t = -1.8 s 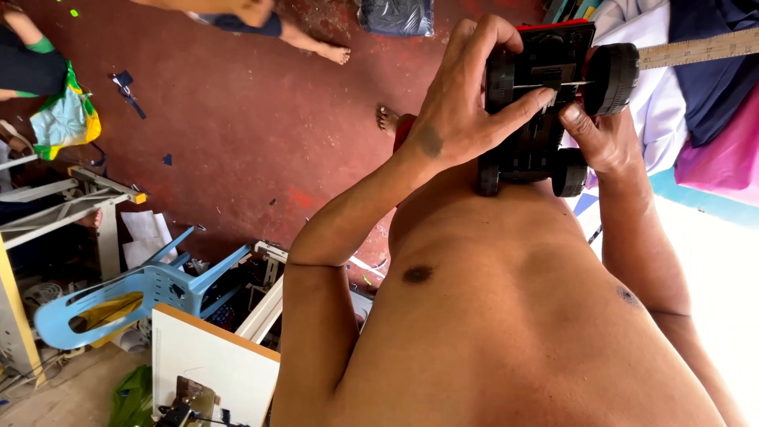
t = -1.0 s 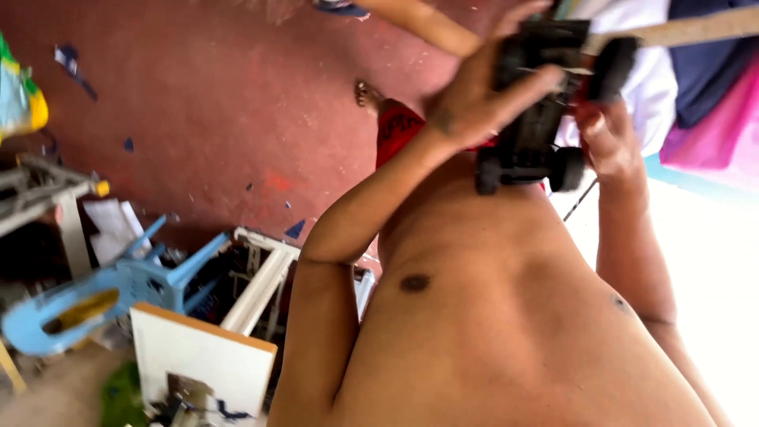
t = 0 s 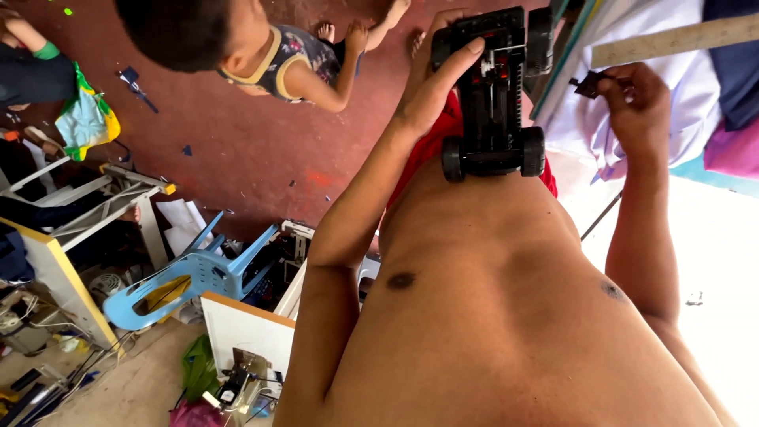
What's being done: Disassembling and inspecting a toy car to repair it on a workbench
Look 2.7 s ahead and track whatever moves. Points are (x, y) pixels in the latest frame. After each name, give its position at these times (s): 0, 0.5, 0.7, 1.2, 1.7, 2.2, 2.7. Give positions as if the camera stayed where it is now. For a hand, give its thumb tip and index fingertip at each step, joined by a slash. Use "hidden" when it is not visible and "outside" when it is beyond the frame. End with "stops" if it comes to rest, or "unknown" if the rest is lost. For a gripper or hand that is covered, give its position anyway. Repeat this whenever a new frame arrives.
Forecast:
black and red toy car: (491, 95) outside outside outside outside outside outside
small black plastic cover: (589, 84) (579, 35) (544, 4) outside outside outside outside
toy axle with two black wheels: (492, 49) outside outside outside outside outside outside
left hand: (476, 46)/(478, 26) outside outside outside outside outside outside
right hand: (601, 86)/(600, 79) outside outside outside outside outside outside

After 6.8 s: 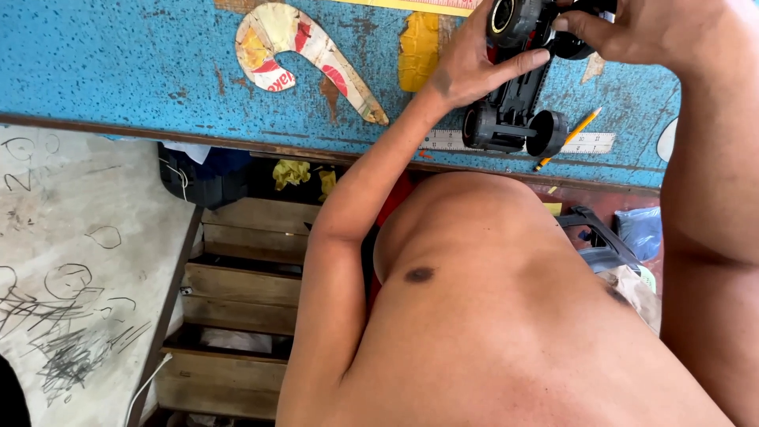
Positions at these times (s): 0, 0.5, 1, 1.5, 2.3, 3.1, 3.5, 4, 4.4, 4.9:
black and red toy car: (519, 81) (521, 83) (520, 86) (514, 88) (520, 92) (519, 100) stops
small black plastic cover: hidden hidden hidden hidden (666, 117) (573, 148) (567, 122) (562, 125) (571, 121) (574, 107)
toy axle with two black wheels: (543, 26) (546, 26) (549, 31) (546, 46) (542, 98) (534, 102) (529, 94) (509, 89) stops
left hand: (541, 60)/outside (533, 54)/outside (531, 58)/outside (527, 68)/outside (527, 129)/(514, 58) (509, 165)/(525, 138) (512, 125)/(511, 86) (502, 100)/(496, 73) (499, 107)/(487, 98) (496, 110)/(463, 115)

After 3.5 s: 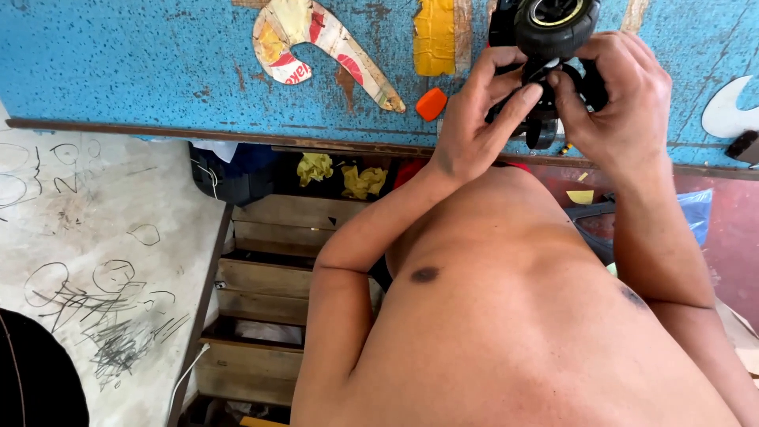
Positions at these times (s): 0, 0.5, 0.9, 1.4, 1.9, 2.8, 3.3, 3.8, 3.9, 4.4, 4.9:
small black plastic cover: (596, 89) (591, 91) (601, 87) (604, 72) (624, 64) (611, 50) (644, 61) (636, 114) (616, 110) (557, 91) (540, 85)
toy axle with two black wheels: (553, 62) (530, 57) (534, 61) (533, 58) (539, 55) (531, 51) (532, 51) (540, 38) stops
left hand: (535, 94)/(533, 52) (523, 70)/(516, 42) (520, 78)/(507, 70) (517, 81)/(482, 89) (524, 81)/(479, 25) (523, 65)/(467, 8) (528, 68)/(478, 3) (628, 118)/(614, 80) (613, 108)/(595, 87) (537, 95)/(537, 83) (531, 105)/(546, 57)
right hand: (562, 68)/(573, 59) (521, 114)/(569, 46) (539, 90)/(584, 41) (541, 88)/(584, 17) (557, 80)/(598, 23) (548, 71)/(595, 9) (589, 87)/(624, 15) (758, 87)/(651, 30) (729, 89)/(629, 41) (568, 108)/(585, 94) (567, 91)/(569, 90)

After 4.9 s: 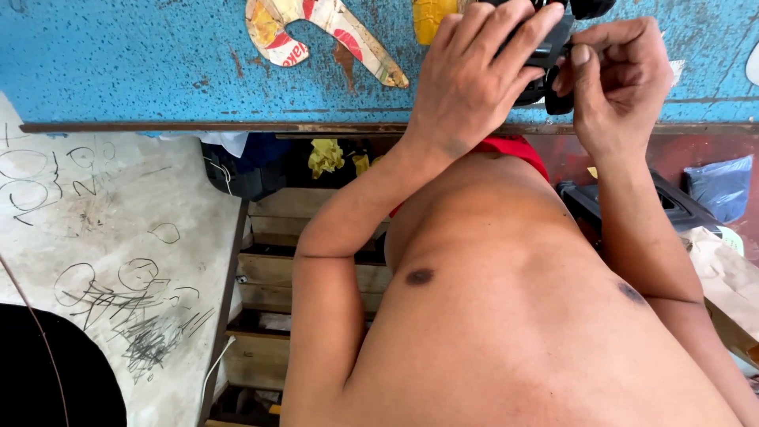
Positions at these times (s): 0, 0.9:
small black plastic cover: (550, 43) (565, 51)
left hand: (542, 68)/(555, 9) (548, 64)/outside
right hand: (581, 46)/(583, 46) (564, 63)/(578, 63)

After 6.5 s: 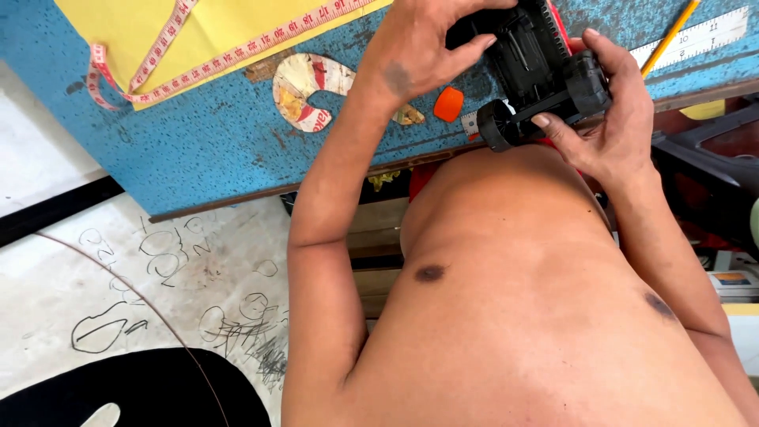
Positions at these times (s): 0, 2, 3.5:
black and red toy car: (534, 62) (538, 45) (515, 64)
right hand: (541, 112)/(594, 36) (571, 88)/outside unknown

